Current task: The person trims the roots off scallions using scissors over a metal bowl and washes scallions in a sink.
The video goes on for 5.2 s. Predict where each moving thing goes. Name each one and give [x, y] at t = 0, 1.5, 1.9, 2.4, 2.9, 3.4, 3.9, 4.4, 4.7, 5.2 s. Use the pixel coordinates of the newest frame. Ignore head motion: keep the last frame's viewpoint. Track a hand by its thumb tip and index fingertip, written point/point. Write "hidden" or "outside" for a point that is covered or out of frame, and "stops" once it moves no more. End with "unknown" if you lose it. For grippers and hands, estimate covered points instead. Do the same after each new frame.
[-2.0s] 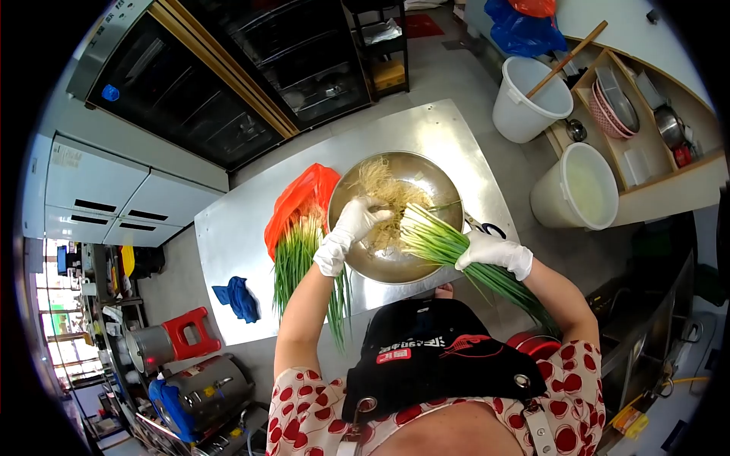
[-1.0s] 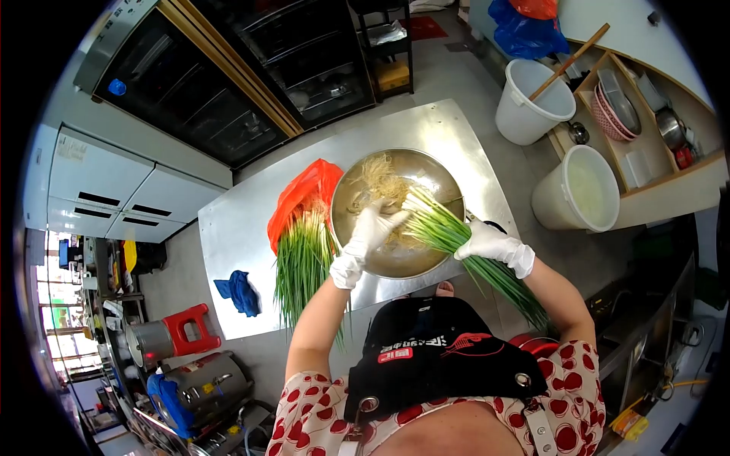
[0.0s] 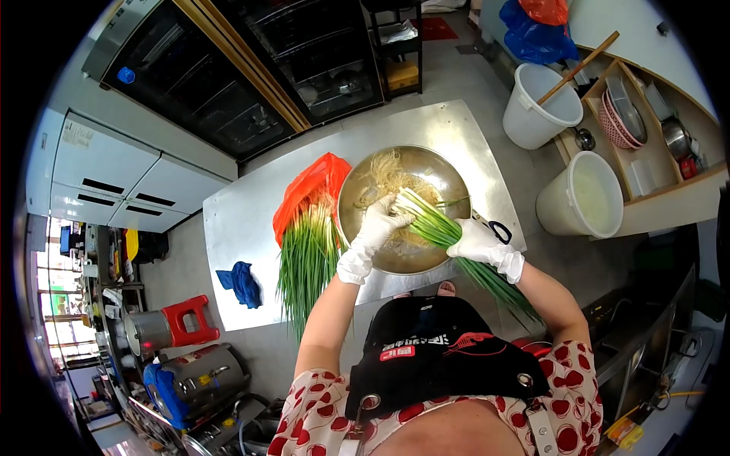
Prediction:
large bunch of trimmed scallions: [459, 239] [460, 237] [461, 236] [461, 236] [467, 235] [463, 237] [470, 237] [474, 236] [470, 233] [457, 227]
left hand: [412, 214]/[410, 200] [411, 215]/[412, 207] [410, 211]/[411, 207] [413, 211]/[409, 206] [384, 196]/[386, 194] [408, 213]/[406, 213] [394, 203]/[396, 204] [390, 221]/[387, 218] [411, 233]/[410, 210] [394, 217]/[394, 211]
right hand: [450, 251]/[454, 237] [453, 250]/[446, 239] [453, 249]/[447, 242] [454, 248]/[448, 241] [459, 245]/[451, 235] [457, 248]/[449, 240] [461, 247]/[455, 238] [469, 240]/[454, 231] [465, 234]/[454, 234] [454, 225]/[438, 223]

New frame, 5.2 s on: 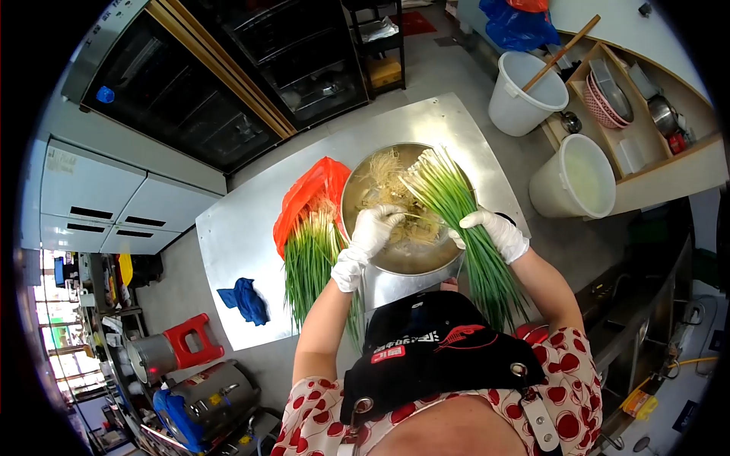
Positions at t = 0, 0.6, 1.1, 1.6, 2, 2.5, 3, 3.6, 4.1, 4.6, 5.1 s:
large bunch of trimmed scallions: [469, 222] [513, 230] [618, 333] [599, 405] [577, 397] hidden hidden hidden hidden hidden hidden
blue-handled scissors: [500, 218] [500, 218] [500, 218] [500, 218] [500, 218] [500, 218] [500, 218] [482, 213] [445, 181] [406, 232] [412, 228]
small bunch of scallions: hidden hidden hidden hidden hidden hidden hidden [316, 252] [311, 251] [334, 239] [338, 236]
left hand: [401, 217]/[400, 212] [385, 222]/[384, 220] [428, 202]/[414, 194] [551, 208]/[540, 202] [545, 202]/[536, 193] [518, 205]/[513, 201] [393, 228]/[390, 219] [331, 228]/[321, 226] [312, 217]/[315, 224] [352, 198]/[355, 206] [369, 199]/[369, 203]
right hand: [467, 221]/[449, 220] [512, 234]/[492, 217] [620, 324]/[615, 323] [604, 399]/[603, 402] [585, 381]/[586, 396] [626, 346]/[629, 347] [493, 223]/[497, 216] [485, 226]/[489, 219] [445, 182]/[436, 197] [406, 249]/[415, 250] [410, 243]/[415, 242]

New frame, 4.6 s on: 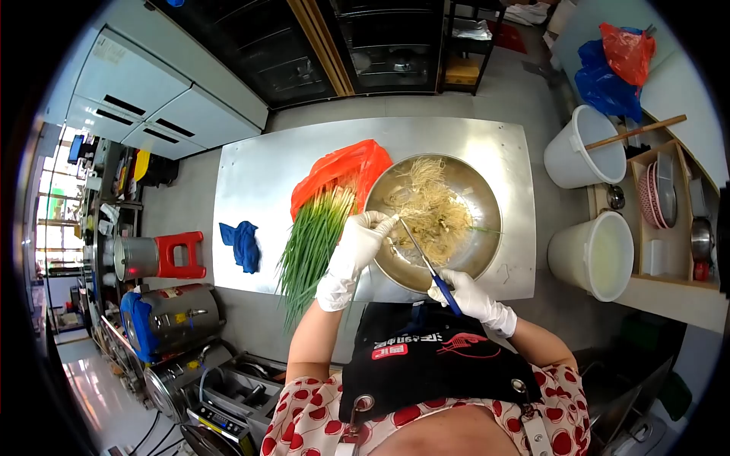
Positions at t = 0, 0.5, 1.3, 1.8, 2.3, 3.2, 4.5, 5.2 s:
blue-handled scissors: [433, 274] [441, 270] [444, 270] [450, 265] [438, 257] [428, 265] [437, 275] [458, 261]
small bunch of scallions: [359, 253] [365, 253] [372, 255] [360, 250] [337, 249] [322, 245] [360, 259] [360, 257]
left hand: [394, 218]/[393, 226] [412, 227]/[409, 230] [420, 230]/[418, 233] [393, 222]/[393, 222] [358, 224]/[348, 223] [336, 213]/[332, 220] [406, 242]/[398, 242] [402, 233]/[400, 236]
right hand: [427, 293]/[434, 291] [433, 288]/[436, 282] [436, 286]/[439, 287] [448, 269]/[445, 286] [442, 259]/[433, 282] [428, 271]/[426, 290] [429, 291]/[432, 290] [467, 257]/[446, 283]

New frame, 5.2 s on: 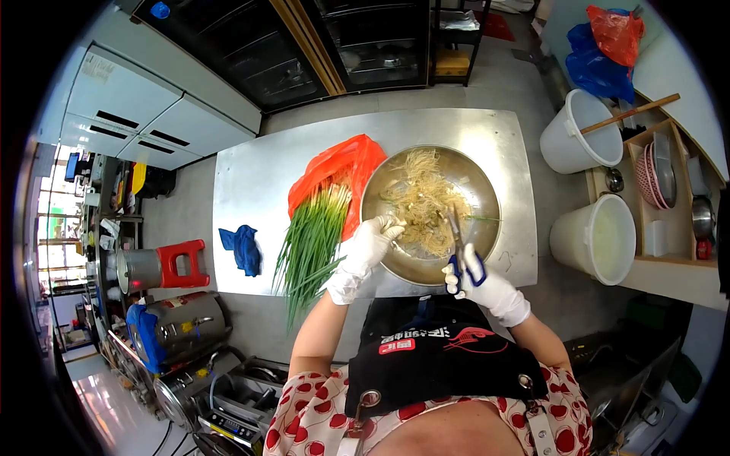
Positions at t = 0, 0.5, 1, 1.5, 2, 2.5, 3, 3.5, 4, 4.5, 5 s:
blue-handled scissors: [460, 251] [450, 249] [438, 255] [427, 265] [435, 268] [444, 271] [454, 261] [440, 265] [433, 266] [428, 268] [415, 270]
small bunch of scallions: [359, 253] [321, 234] [320, 230] [346, 242] [363, 246] [372, 248] [317, 243] [326, 233] [324, 232] [312, 238] [319, 241]
left hand: [401, 226]/[398, 229] [338, 203]/[332, 203] [334, 199]/[336, 198] [378, 216]/[374, 227] [395, 227]/[387, 238] [407, 231]/[403, 238] [339, 205]/[338, 207] [346, 204]/[338, 205] [345, 203]/[334, 196] [328, 205]/[325, 198] [333, 205]/[331, 199]
right hand: [468, 246]/[448, 274] [458, 247]/[446, 275] [439, 260]/[436, 282] [420, 282]/[423, 278] [428, 282]/[433, 287] [437, 285]/[443, 290] [456, 265]/[447, 286] [439, 272]/[435, 292] [433, 272]/[432, 291] [428, 275]/[427, 292] [412, 281]/[418, 295]

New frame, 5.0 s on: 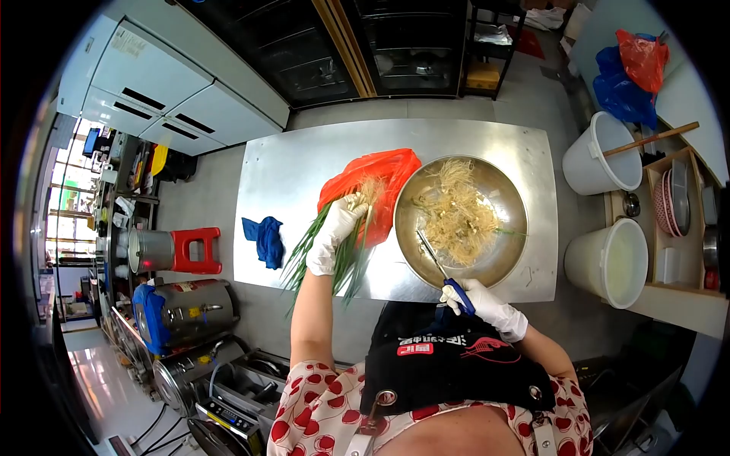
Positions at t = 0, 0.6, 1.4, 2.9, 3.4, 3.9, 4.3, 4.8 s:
blue-handled scissors: [446, 277] [450, 280] [453, 280] [482, 265] [476, 264] [458, 257] [460, 270] [468, 271]
small bunch of scallions: [350, 239] [348, 241] [371, 248] [351, 233] [351, 236] [378, 243] [395, 246] [400, 250]
left hand: [369, 205]/[366, 200] [374, 212]/[366, 215] [398, 218]/[401, 226] [373, 197]/[367, 198] [374, 205]/[373, 198] [395, 211]/[401, 216] [419, 219]/[424, 221] [426, 223]/[427, 225]
right hand: [443, 287]/[446, 301] [446, 290]/[447, 303] [447, 293]/[449, 294] [493, 261]/[472, 286] [485, 263]/[466, 288] [453, 276]/[462, 271] [455, 285]/[455, 283] [463, 285]/[461, 286]

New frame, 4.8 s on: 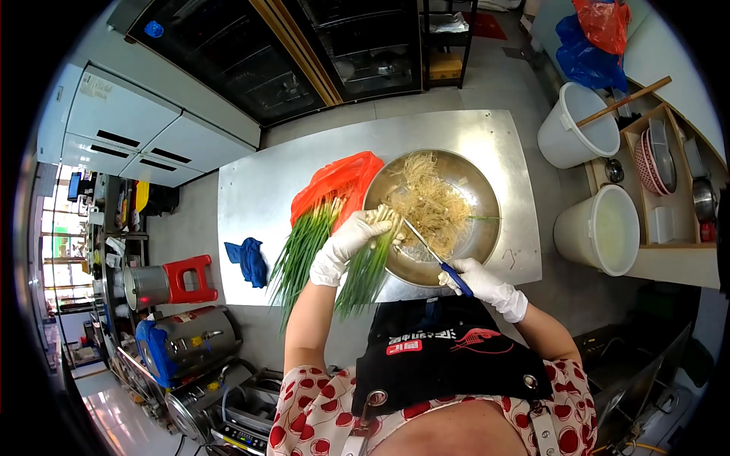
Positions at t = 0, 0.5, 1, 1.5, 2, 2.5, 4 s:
blue-handled scissors: [441, 263] [442, 262] [444, 261] [448, 262] [452, 261] [456, 250] [435, 261]
small bunch of scallions: [370, 253] [372, 253] [373, 254] [376, 251] [379, 250] [350, 249] [313, 239]
left hand: [391, 222]/[394, 224] [396, 228]/[398, 228] [409, 237]/[412, 231] [413, 233]/[416, 230] [414, 236]/[417, 229] [371, 221]/[371, 222] [342, 205]/[338, 210]
right hand: [438, 278]/[437, 279] [437, 278]/[440, 272] [438, 276]/[440, 269] [440, 275]/[441, 268] [446, 274]/[450, 279] [465, 249]/[449, 277] [437, 267]/[435, 287]

